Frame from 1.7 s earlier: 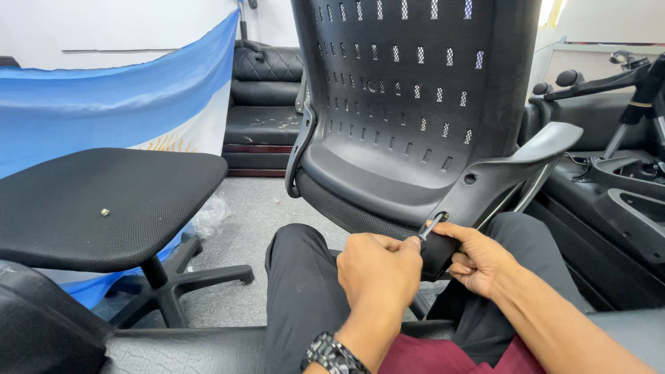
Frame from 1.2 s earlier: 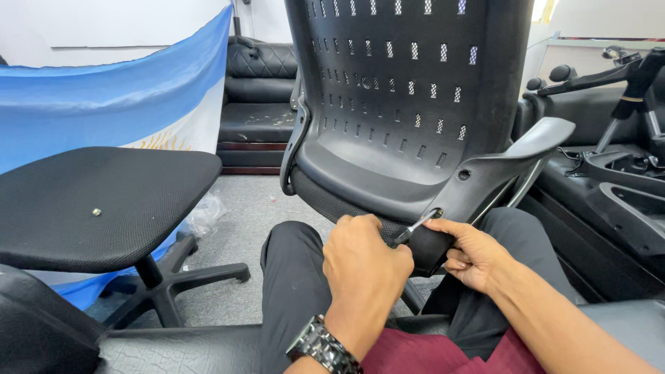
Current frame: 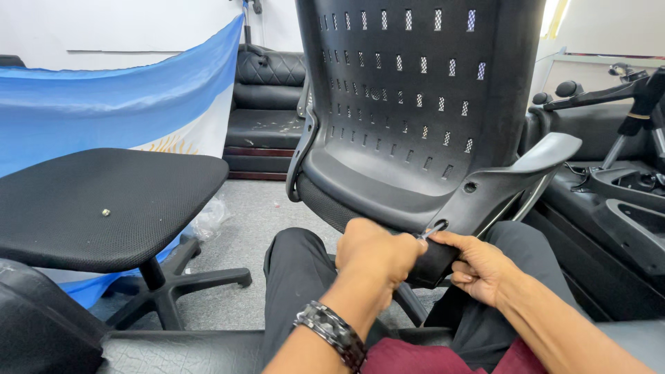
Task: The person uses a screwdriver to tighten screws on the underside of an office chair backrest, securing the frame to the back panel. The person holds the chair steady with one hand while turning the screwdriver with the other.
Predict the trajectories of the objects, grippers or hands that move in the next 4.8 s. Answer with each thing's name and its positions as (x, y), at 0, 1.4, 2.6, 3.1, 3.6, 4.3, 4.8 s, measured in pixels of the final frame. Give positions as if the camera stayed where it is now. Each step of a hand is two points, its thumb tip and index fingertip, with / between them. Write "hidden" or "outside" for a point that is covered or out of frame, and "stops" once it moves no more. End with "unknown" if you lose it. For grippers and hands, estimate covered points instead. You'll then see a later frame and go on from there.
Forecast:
black-handled screwdriver: (424, 235) (422, 245) (428, 250) (425, 257) (421, 241) (438, 249) (445, 261)
left hand: (413, 247)/(395, 261) (417, 249)/(409, 266) (412, 253)/(418, 280) (401, 250)/(425, 277) (437, 233)/(413, 250) (446, 278)/(417, 277) (437, 250)/(451, 284)
right hand: (437, 233)/(443, 240) (457, 224)/(458, 240) (436, 223)/(442, 232) (449, 225)/(440, 229) (450, 219)/(444, 228) (452, 224)/(447, 229) (450, 219)/(443, 226)

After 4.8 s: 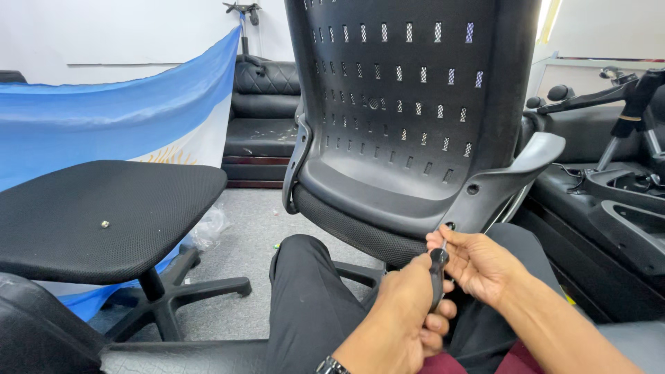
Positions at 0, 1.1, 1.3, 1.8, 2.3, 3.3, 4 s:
black-handled screwdriver: (439, 266) (411, 252) (406, 252) (395, 249) (389, 245) (376, 258) (380, 253)
black office chair with perforated backrest: (414, 153) (409, 152) (402, 150) stops
left hand: (430, 255)/(444, 288) (413, 266)/(395, 269) (409, 268)/(389, 264) (387, 264)/(365, 259) (387, 241)/(376, 260) (375, 245)/(373, 265) (381, 245)/(370, 263)
right hand: (443, 224)/(437, 230) (469, 169)/(499, 170) (460, 168)/(483, 169) (456, 168)/(482, 168) (452, 168)/(484, 168) stops

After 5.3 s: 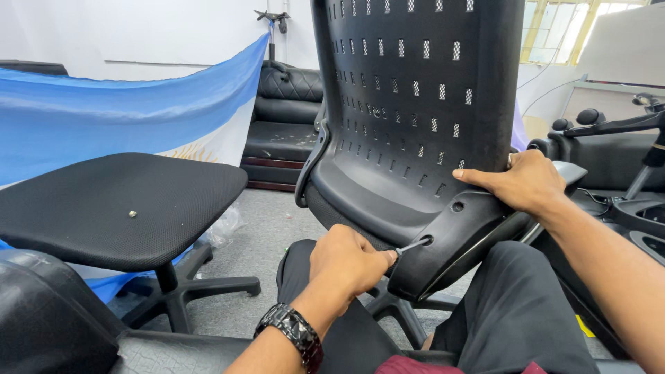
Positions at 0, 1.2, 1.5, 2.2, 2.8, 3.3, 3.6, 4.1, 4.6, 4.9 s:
left hand: (391, 257)/(373, 276) (384, 259)/(372, 253) (387, 259)/(374, 251) (389, 257)/(372, 275) (395, 247)/(387, 271) (390, 254)/(374, 282) (388, 262)/(377, 255) (390, 262)/(379, 253) (369, 265)/(364, 260) (385, 269)/(370, 271)

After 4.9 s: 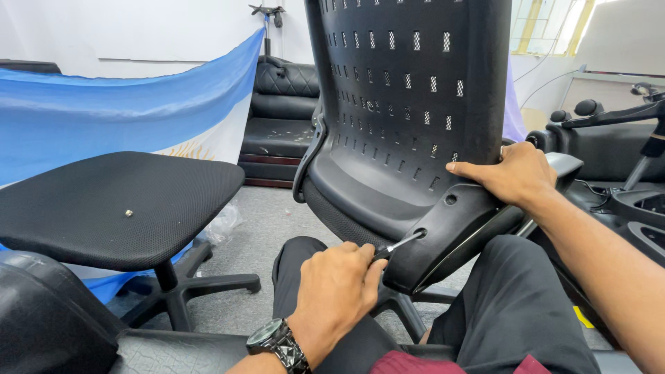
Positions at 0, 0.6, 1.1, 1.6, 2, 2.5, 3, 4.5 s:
left hand: (381, 263)/(367, 266) (383, 247)/(360, 239) (381, 244)/(370, 268) (381, 252)/(359, 252) (387, 254)/(369, 272) (383, 245)/(369, 271) (378, 263)/(369, 250) (381, 267)/(369, 255)
right hand: (454, 171)/(492, 175) (452, 172)/(494, 179) (456, 172)/(496, 176) (453, 174)/(492, 174) (453, 175)/(495, 174) (456, 172)/(484, 166) (447, 177)/(458, 162) (455, 181)/(463, 177)

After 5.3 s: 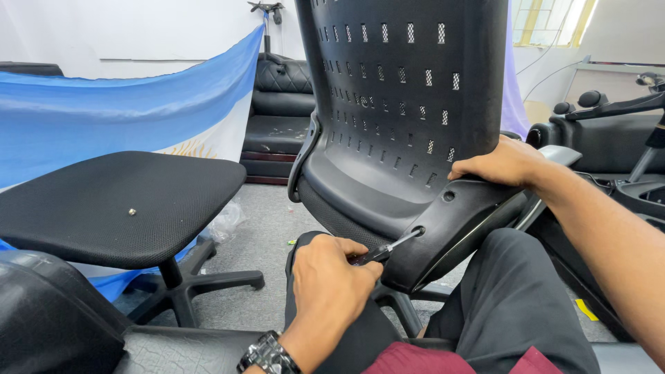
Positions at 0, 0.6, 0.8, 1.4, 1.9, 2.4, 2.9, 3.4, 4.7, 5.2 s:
left hand: (373, 263)/(359, 245) (375, 255)/(360, 249) (374, 254)/(365, 242) (370, 264)/(357, 268) (377, 251)/(359, 259) (380, 256)/(358, 253) (370, 250)/(352, 265) (369, 232)/(359, 246) (377, 251)/(367, 239) (367, 252)/(352, 249)

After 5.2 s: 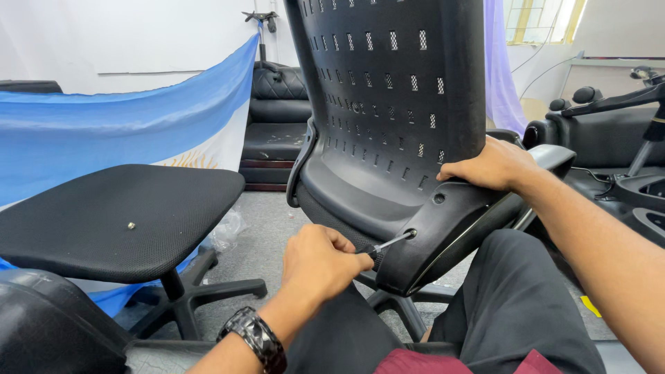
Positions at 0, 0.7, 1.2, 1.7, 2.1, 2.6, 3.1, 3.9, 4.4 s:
left hand: (363, 257)/(347, 255) (368, 248)/(356, 264) (367, 267)/(367, 258) (363, 259)/(356, 265) (357, 260)/(348, 249) (361, 251)/(359, 261) (363, 263)/(358, 258) (364, 258)/(343, 256) (365, 258)/(352, 277)

